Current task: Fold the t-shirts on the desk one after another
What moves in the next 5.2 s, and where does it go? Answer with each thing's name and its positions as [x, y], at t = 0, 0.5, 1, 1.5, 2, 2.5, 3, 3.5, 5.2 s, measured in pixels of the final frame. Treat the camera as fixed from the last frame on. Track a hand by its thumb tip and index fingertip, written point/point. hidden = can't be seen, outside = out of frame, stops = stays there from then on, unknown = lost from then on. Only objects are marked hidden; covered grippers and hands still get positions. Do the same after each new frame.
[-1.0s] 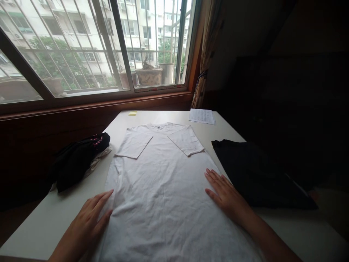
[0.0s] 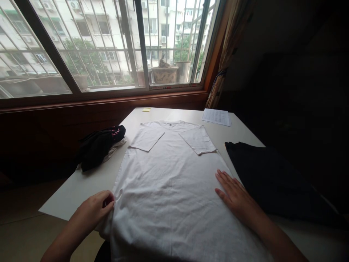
white t-shirt: [173, 182] [173, 181] [173, 180] [173, 174] [173, 162] [172, 158] [174, 160] [174, 160] [171, 169]
left hand: [112, 200]/[111, 205] [114, 192]/[113, 192] [129, 176]/[132, 167] [143, 162]/[143, 152] [148, 144]/[148, 137] [138, 174]/[139, 168] [117, 201]/[120, 201] [99, 209]/[100, 207] unknown
right hand: [217, 191]/[214, 174] [220, 188]/[218, 176] [216, 182]/[214, 170] [205, 168]/[206, 157] [201, 152]/[202, 144] [202, 178]/[200, 178] [228, 219]/[224, 221] [239, 216]/[237, 219] [259, 230]/[261, 239]

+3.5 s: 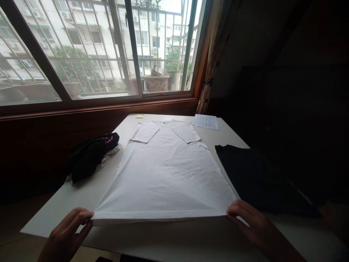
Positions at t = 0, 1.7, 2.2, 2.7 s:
white t-shirt: [168, 166] [166, 174] stops
right hand: [230, 216]/[229, 219] [249, 228]/[252, 237] [246, 223]/[242, 215] [244, 200]/[246, 204]

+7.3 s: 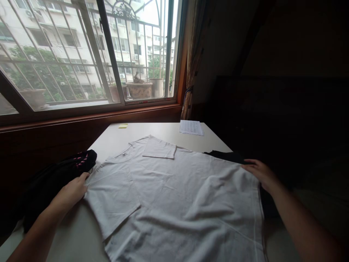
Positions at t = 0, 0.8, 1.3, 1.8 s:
left hand: [87, 183]/[91, 175] [119, 174]/[122, 165] [114, 196]/[114, 184] [113, 181]/[114, 173]
right hand: [241, 164]/[244, 162] [246, 181]/[241, 179] [239, 158]/[234, 157] [233, 170]/[230, 161]

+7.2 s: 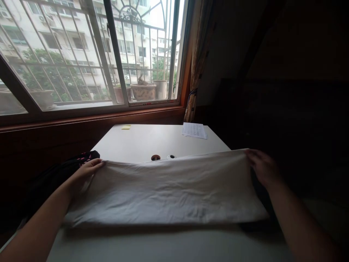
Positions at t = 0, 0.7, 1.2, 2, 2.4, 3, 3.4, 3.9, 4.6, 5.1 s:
right hand: [246, 152]/[246, 151] [221, 157]/[222, 155] [158, 165]/[156, 164] [152, 163]/[151, 162] [189, 165]/[193, 164] [219, 159]/[222, 160] [218, 154]/[220, 156] [215, 156]/[217, 155] [215, 157]/[220, 158] [229, 180]/[230, 170]

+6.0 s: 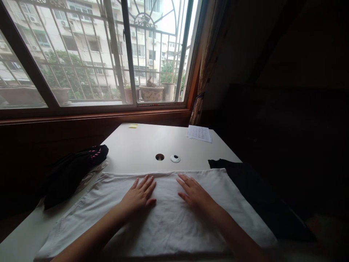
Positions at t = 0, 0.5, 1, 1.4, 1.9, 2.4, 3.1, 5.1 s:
white t-shirt: [165, 213] [165, 213] [165, 213] [165, 213] [165, 213] [165, 213] [165, 213] [156, 208]
left hand: [155, 200]/[157, 183] [137, 180]/[139, 168] [121, 180]/[126, 170] [104, 202]/[106, 186] [125, 227]/[131, 206] [128, 202]/[130, 186] [132, 180]/[134, 170] [104, 185]/[106, 177]

